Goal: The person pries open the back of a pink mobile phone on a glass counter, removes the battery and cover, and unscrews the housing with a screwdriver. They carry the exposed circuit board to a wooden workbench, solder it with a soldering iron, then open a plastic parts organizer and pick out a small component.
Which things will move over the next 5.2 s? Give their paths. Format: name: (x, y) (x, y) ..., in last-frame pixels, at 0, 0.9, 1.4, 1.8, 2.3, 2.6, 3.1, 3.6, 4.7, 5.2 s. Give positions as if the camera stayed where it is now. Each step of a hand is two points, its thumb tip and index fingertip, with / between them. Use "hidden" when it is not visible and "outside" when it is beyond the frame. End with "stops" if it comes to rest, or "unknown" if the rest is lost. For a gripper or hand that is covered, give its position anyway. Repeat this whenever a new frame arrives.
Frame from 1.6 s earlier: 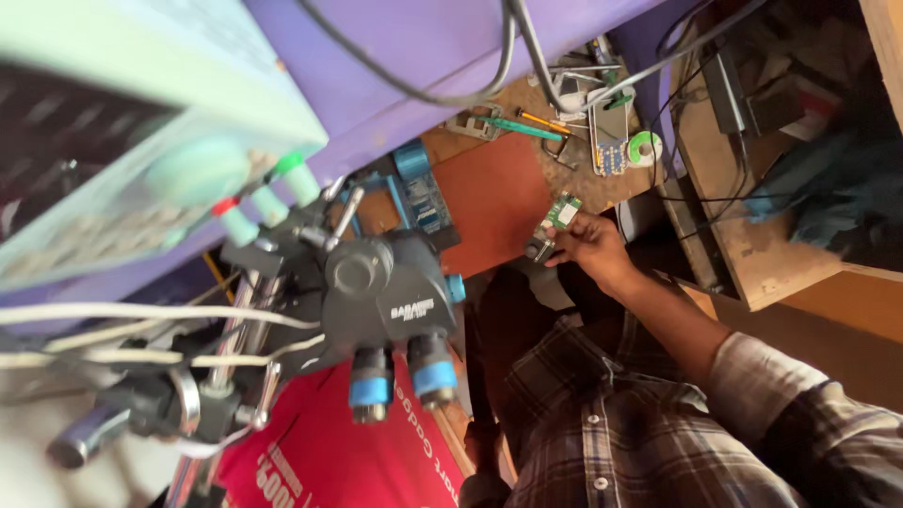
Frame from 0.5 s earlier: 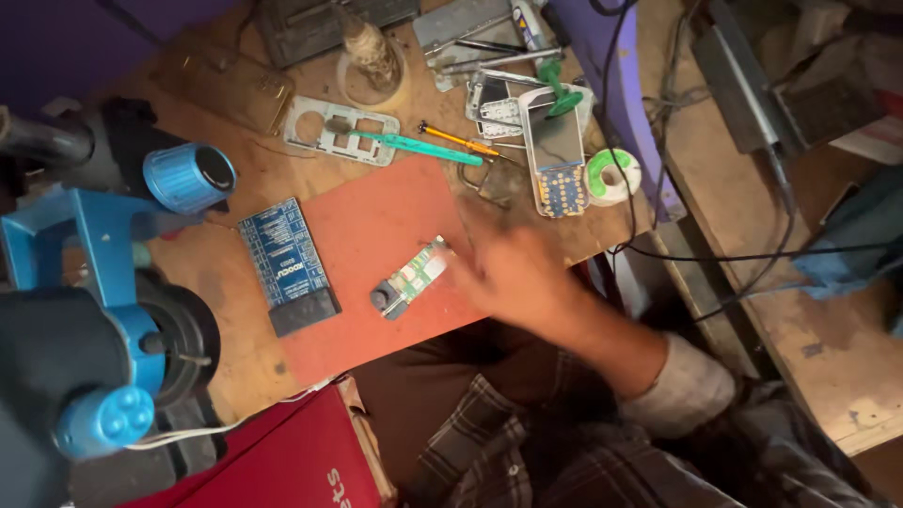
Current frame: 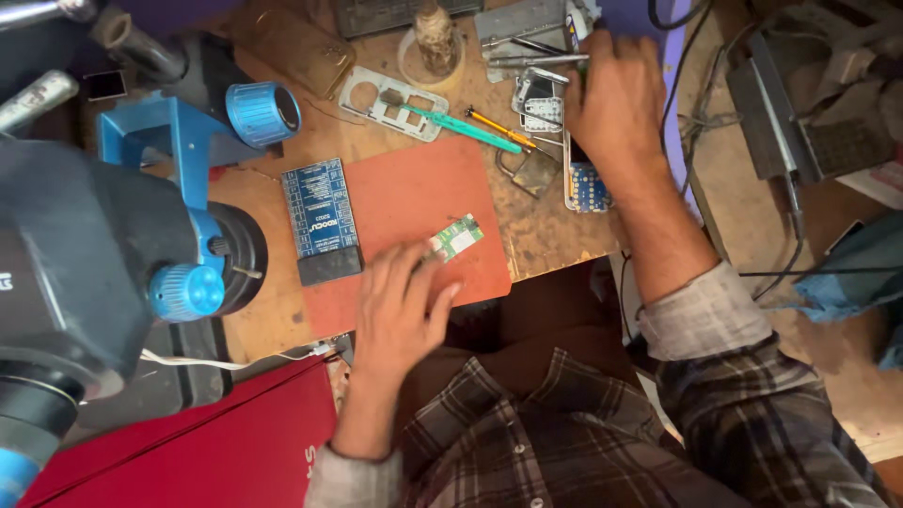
small green circuit board: (443, 246) (456, 248) (468, 245) (484, 253) (485, 252) (485, 252) (486, 251) (485, 251) (465, 244) (457, 244)
flux syringe with green plunger: (581, 28) (598, 105) (575, 197) (555, 219) (549, 216) (548, 216) (545, 216) (546, 220) (549, 137) (549, 137)
left hand: (453, 287)/(437, 259) (446, 238)/(450, 210) (457, 224)/(450, 216) (462, 233)/(462, 214) (468, 231)/(466, 219) (468, 231)/(465, 219) (468, 230)/(466, 218) (467, 230)/(463, 219) (442, 225)/(440, 212) (431, 231)/(428, 225)
right hand: (574, 75)/(589, 50) (608, 108)/(607, 74) (724, 180)/(577, 205) (635, 189)/(557, 233) (623, 190)/(552, 232) (616, 190)/(550, 229) (611, 190)/(547, 229) (611, 198)/(548, 232) unknown

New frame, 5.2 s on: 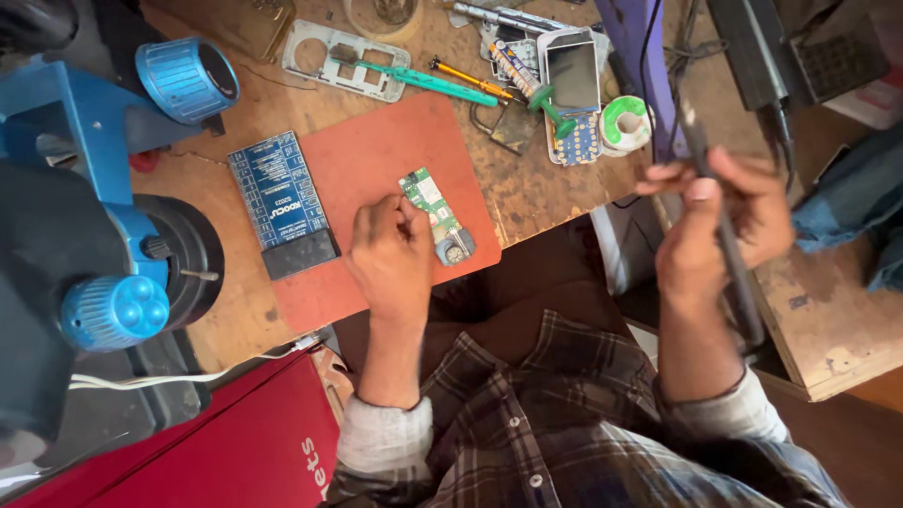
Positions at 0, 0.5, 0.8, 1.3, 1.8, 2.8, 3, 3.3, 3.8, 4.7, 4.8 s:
small green circuit board: (436, 216) (437, 222) (438, 222) (440, 220) (448, 219) (452, 217) stops
black soldering iron: (720, 219) (745, 274) (745, 265) (758, 258) (545, 250) (535, 239) (535, 238) (537, 235) (542, 218) (546, 231) (546, 231)
left hand: (407, 204)/(403, 199) (408, 215)/(402, 206) (409, 214)/(401, 207) (410, 211)/(406, 206) (419, 218)/(414, 204) (426, 215)/(419, 202) (428, 213)/(419, 202) (427, 213)/(419, 201) (424, 211)/(416, 197) (427, 218)/(418, 202) (426, 218)/(417, 203)
right hand: (715, 172)/(724, 151) (725, 225)/(733, 232) (733, 218)/(734, 226) (739, 215)/(739, 216) (486, 228)/(487, 212) (474, 223)/(467, 203) (475, 222)/(467, 204) (474, 219)/(466, 199) (473, 208)/(466, 192) (478, 221)/(468, 201) (478, 220)/(469, 203)

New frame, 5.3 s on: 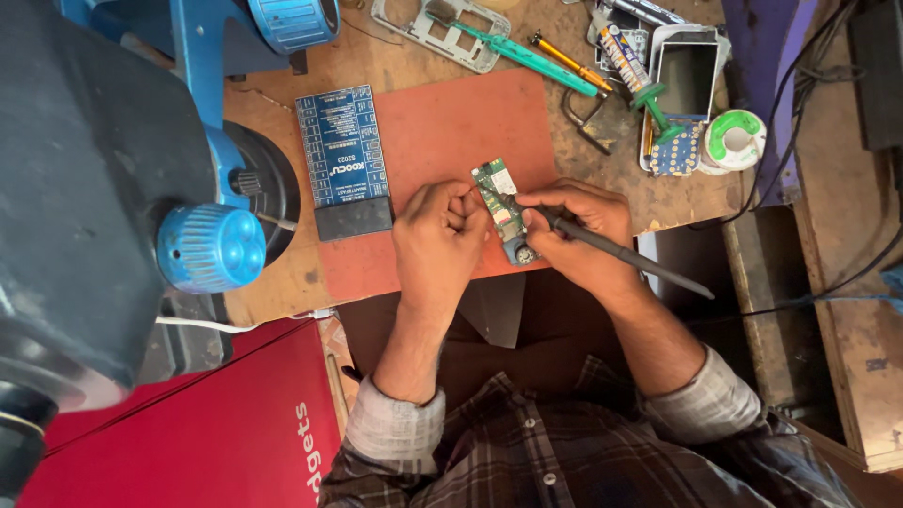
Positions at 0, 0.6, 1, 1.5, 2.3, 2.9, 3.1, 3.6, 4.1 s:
black soldering iron: (598, 243) (598, 242) (598, 242) (597, 244) (814, 321) (803, 315) (795, 315) (780, 314) (636, 274)
left hand: (475, 206)/(467, 188) (472, 208)/(466, 193) (466, 202)/(462, 191) (466, 202)/(460, 189) (504, 240)/(490, 195) (496, 225)/(481, 186) (497, 225)/(484, 186) (498, 227)/(487, 189) (504, 232)/(495, 190)
right hand: (527, 218)/(522, 197) (528, 219)/(521, 198) (527, 220)/(522, 199) (529, 218)/(525, 197) (809, 273)/(814, 275) (786, 266)/(797, 263) (777, 267)/(788, 265) (759, 267)/(774, 264) (575, 225)/(582, 208)

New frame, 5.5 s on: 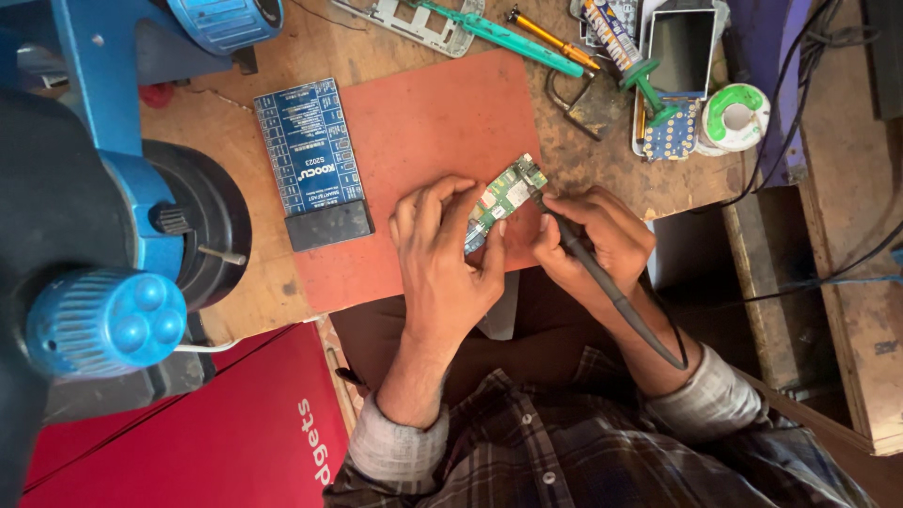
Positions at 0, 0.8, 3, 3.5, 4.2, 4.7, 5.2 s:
small green circuit board: (501, 202) (501, 201) (478, 181) stops
wooden drawer: hidden hidden hidden (416, 308) (420, 359) stops
small yellow-green cloth: hidden hidden hidden (524, 240) (486, 252) hidden hidden
left hand: (497, 226)/(479, 187) (498, 225)/(480, 186) (398, 265)/(391, 253) (424, 347)/(422, 333) (360, 339)/(363, 326) (401, 321)/(373, 308) (396, 283)/(360, 283)

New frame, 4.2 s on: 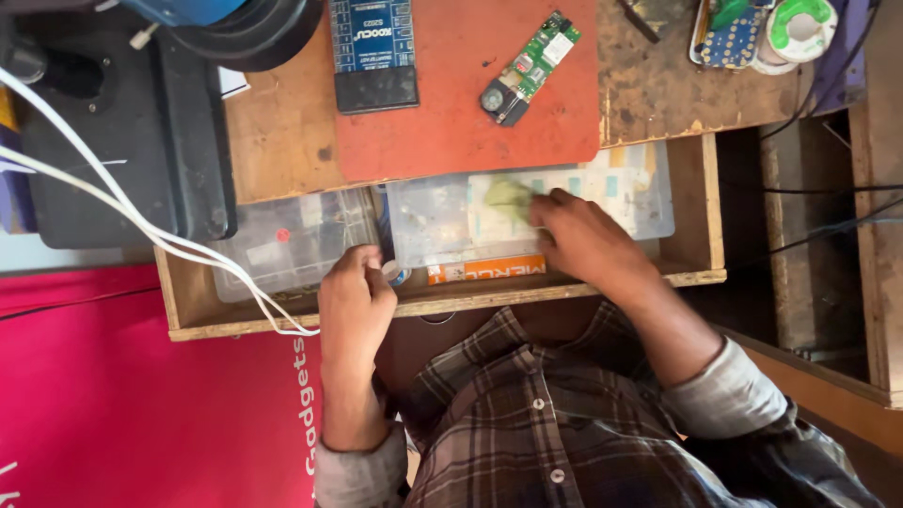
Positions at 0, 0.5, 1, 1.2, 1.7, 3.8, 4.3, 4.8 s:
clear plastic parts organizer: (529, 209) (527, 209) (514, 210) (512, 210) (513, 219) (541, 291) stops
strip of white and teal component packets: (557, 198) (557, 198) (551, 205) (549, 206) (558, 206) (584, 342) stops
left hand: (370, 263)/(376, 251) (413, 256)/(386, 242) (414, 215)/(377, 215) (425, 213)/(392, 207) (392, 182)/(381, 231) (392, 367)/(384, 326) (384, 379)/(369, 331) (380, 378)/(374, 333)
right hand: (532, 240)/(511, 202) (628, 238)/(645, 205) (622, 259)/(632, 198) (622, 260)/(627, 197) (627, 259)/(636, 180) unknown

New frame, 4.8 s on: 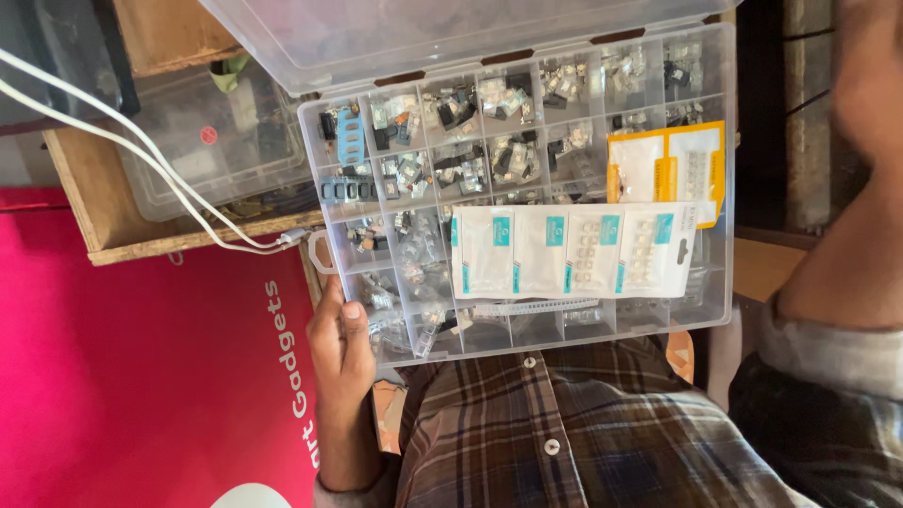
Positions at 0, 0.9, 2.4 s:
clear plastic parts organizer: (522, 198) (497, 203) (497, 203)
strip of white and teal component packets: (571, 251) (515, 331) (531, 302)
yellow and white component packets: (667, 169) (589, 285) (547, 230)
left hand: (352, 301)/(343, 257) (463, 348)/(424, 284) (512, 260)/(520, 187)

